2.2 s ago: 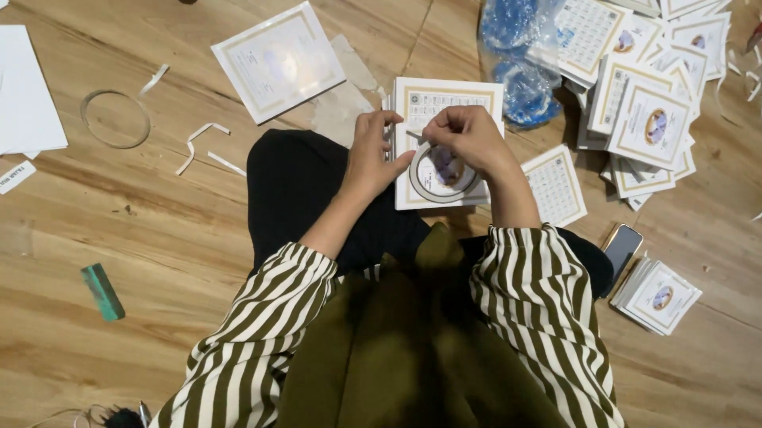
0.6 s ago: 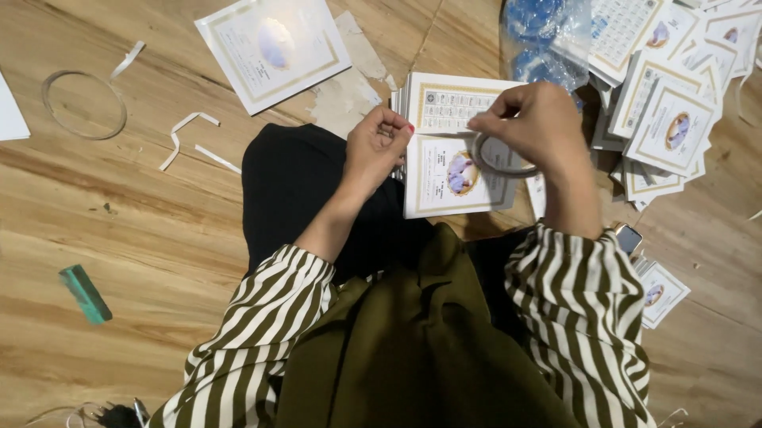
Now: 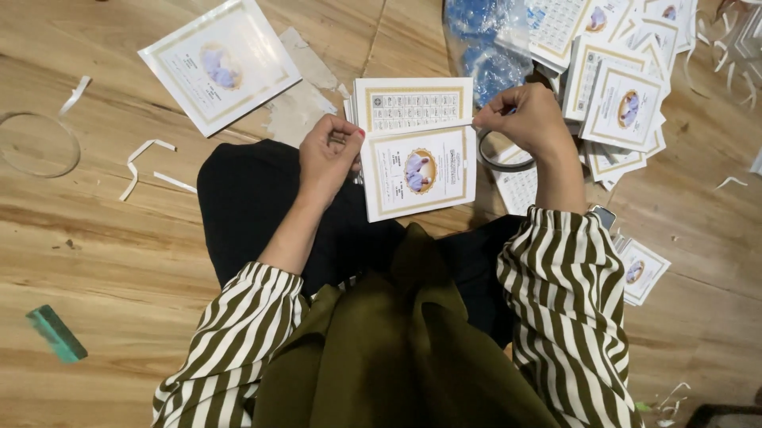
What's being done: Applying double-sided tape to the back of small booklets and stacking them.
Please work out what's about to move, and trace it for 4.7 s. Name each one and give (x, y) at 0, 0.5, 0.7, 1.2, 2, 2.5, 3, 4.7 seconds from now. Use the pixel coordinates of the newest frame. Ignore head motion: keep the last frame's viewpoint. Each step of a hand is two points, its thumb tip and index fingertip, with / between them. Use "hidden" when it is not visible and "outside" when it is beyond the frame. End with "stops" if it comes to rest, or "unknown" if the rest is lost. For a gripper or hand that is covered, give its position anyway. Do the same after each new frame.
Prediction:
roll of double-sided tape: (507, 147) (504, 151) (503, 151) (501, 151) (506, 148) (506, 126) hidden (501, 188)
white booklet with gold border: (419, 172) (419, 172) (419, 172) (419, 172) (419, 172) (419, 172) (401, 146) (221, 68)
left hand: (359, 135)/(357, 134) (358, 136)/(356, 134) (357, 136)/(355, 135) (356, 136)/(354, 134) (429, 171)/(388, 120) (490, 178)/(485, 116) (469, 172)/(461, 105) (315, 69)/(296, 67)
right hand: (481, 122)/(485, 119) (478, 119)/(483, 119) (476, 120)/(482, 118) (473, 119)/(481, 118) (485, 118)/(491, 119) (491, 122)/(495, 121) (501, 155)/(518, 142) (500, 181)/(501, 164)

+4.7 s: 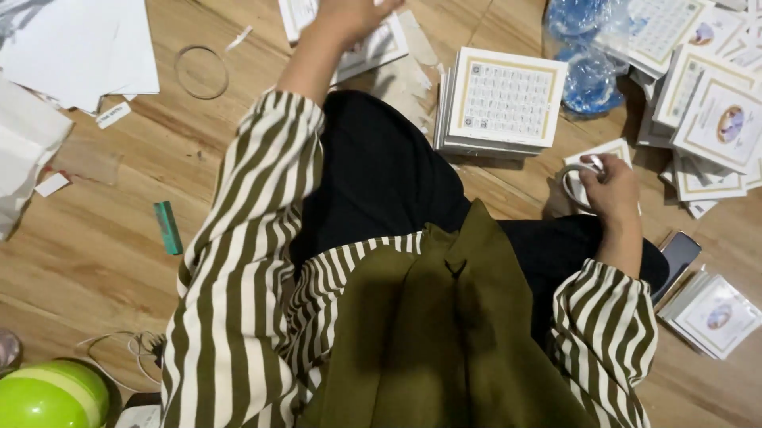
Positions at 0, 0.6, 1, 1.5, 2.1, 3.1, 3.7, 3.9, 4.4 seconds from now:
roll of double-sided tape: (583, 187) (446, 154) (446, 147) (449, 155) (451, 151) (560, 164) (561, 175) (557, 175) (554, 174)
white booklet with gold border: (357, 30) outside stops
left hand: (438, 33)/(422, 29) (433, 131)/(428, 127) (426, 135)/(426, 132) (423, 139)/(425, 136) (427, 137)/(424, 133) (434, 134)/(421, 131) (428, 127)/(420, 125) stops
right hand: (583, 179)/(588, 163) (446, 135)/(448, 136) (447, 136)/(446, 138) (441, 138)/(447, 145) (439, 139)/(445, 142) (535, 150)/(546, 149) (543, 149)/(548, 143) stops

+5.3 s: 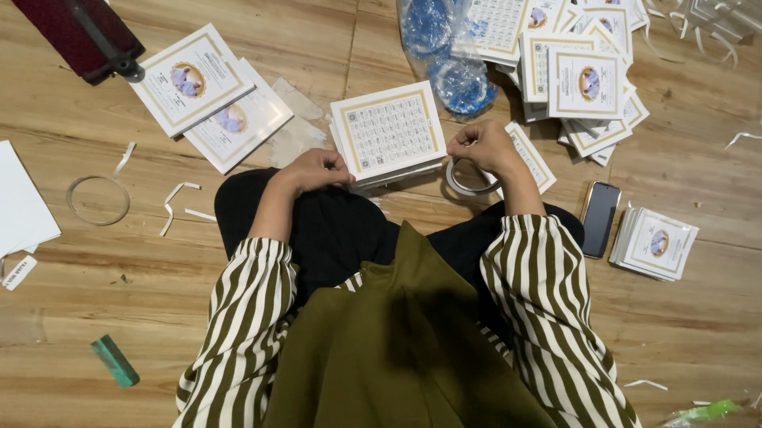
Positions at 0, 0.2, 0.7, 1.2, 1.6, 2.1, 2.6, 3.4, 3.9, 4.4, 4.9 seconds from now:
roll of double-sided tape: (473, 175) (473, 175) (468, 168) (468, 158) (470, 149) (479, 154) (483, 178) (476, 181) (467, 179) (357, 168) (352, 169)
white booklet with gold border: (389, 131) (389, 131) (389, 131) (389, 131) (389, 131) (389, 131) (387, 127) (393, 141) (377, 149) (379, 164) (379, 164)
left hand: (351, 179)/(343, 179) (352, 179)/(343, 179) (431, 187)/(411, 133) (392, 205)/(360, 157) (437, 182)/(451, 134) (431, 170)/(452, 138) (389, 170)/(407, 130) (384, 128)/(369, 84) (348, 159)/(318, 118) (320, 142)/(319, 133) (318, 141)/(323, 140)
right hand: (448, 156)/(453, 150) (449, 154)/(453, 149) (450, 150)/(454, 146) (453, 148)/(455, 144) (452, 148)/(453, 140) (454, 149)/(455, 143) (465, 153)/(499, 125) (473, 164)/(474, 156) (473, 143)/(473, 147) (340, 137)/(343, 136) (333, 135)/(331, 133)

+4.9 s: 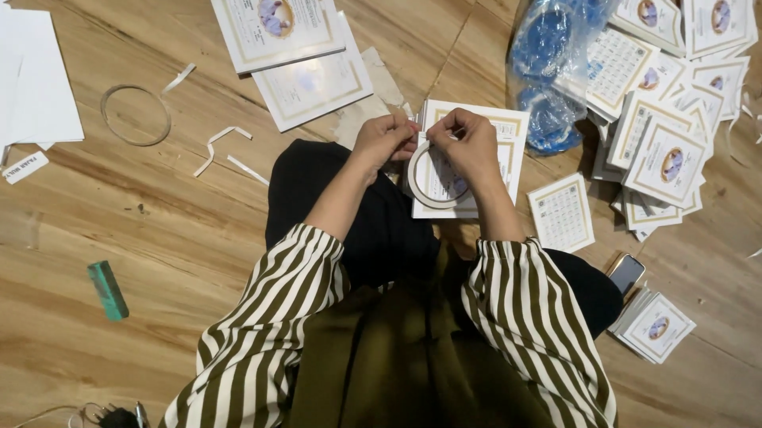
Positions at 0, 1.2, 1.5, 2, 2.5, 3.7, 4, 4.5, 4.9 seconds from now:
roll of double-sided tape: (438, 176) (438, 175) (512, 165) (561, 173) (559, 176) (558, 181) (557, 182) (558, 177) (566, 149)
left hand: (411, 131)/(415, 130) (418, 135)/(416, 130) (417, 138)/(416, 132) (417, 136)/(416, 131) (417, 135)/(415, 131) (418, 138)/(417, 133) (418, 139)/(417, 133) (527, 191)/(532, 140) (490, 168)/(468, 109)
right hand: (435, 134)/(434, 131) (432, 134)/(436, 132) (486, 137)/(494, 132) (539, 143)/(548, 141) (538, 142)/(544, 138) (538, 146)/(540, 143) (535, 144)/(539, 141) (536, 138)/(543, 140) (540, 134)/(543, 136)

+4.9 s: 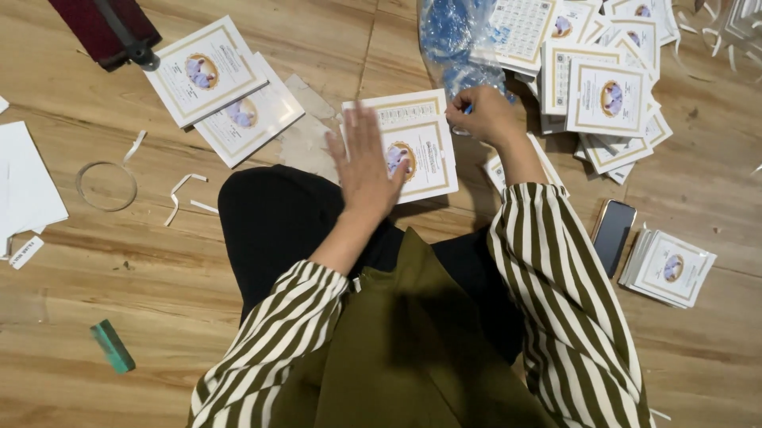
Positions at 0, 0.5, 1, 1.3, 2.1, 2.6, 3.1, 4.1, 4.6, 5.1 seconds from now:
roll of double-sided tape: (479, 122) (491, 126) (495, 196) (502, 198) (489, 195) (378, 210) (378, 196) (384, 196) (459, 173) (461, 185)
white booklet with gold border: (402, 163) (402, 163) (406, 179) (409, 193) (186, 85) stops
left hand: (407, 155)/(369, 110) (460, 158)/(446, 113) (389, 185)/(364, 153) (388, 186)/(376, 184) (355, 153)/(338, 156) (346, 178)/(340, 174) (340, 185)/(341, 177) (343, 181)/(339, 177) stops
right hand: (450, 116)/(457, 117) (458, 107)/(462, 109) (499, 154)/(530, 136) (501, 164)/(515, 152) (484, 180)/(489, 169) (366, 183)/(368, 189) (355, 180)/(362, 182) (355, 180)/(367, 183) (434, 167)/(441, 162) (440, 165)/(446, 162)

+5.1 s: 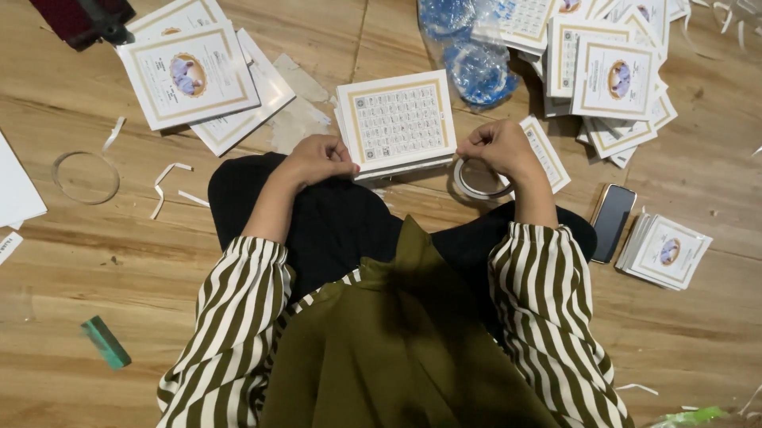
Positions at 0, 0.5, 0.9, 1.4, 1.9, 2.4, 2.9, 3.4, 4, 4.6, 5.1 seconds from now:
roll of double-sided tape: (482, 177) (480, 179) (480, 180) (478, 180) (478, 176) (482, 170) (485, 153) (500, 162) (523, 170) (494, 159) (492, 168)
white booklet with gold border: (396, 120) (396, 120) (396, 120) (396, 120) (396, 120) (396, 120) (396, 120) (396, 120) (396, 120) (408, 158) (399, 121)
left hand: (353, 172)/(347, 167) (355, 172)/(347, 166) (355, 173)/(347, 166) (355, 173)/(347, 166) (355, 170)/(344, 161) (437, 206)/(423, 156) (452, 190)/(463, 138) (450, 188)/(463, 138) (446, 199)/(464, 145) (398, 185)/(413, 170) (378, 102)/(358, 60)
right hand: (461, 155)/(467, 152) (460, 154)/(465, 150) (461, 153)/(464, 150) (459, 153)/(463, 150) (459, 152)/(464, 149) (465, 147)/(470, 146) (465, 147)/(471, 141) (474, 145)/(479, 147) (496, 133)/(502, 135) (488, 150)/(500, 132) (487, 155)/(491, 140)

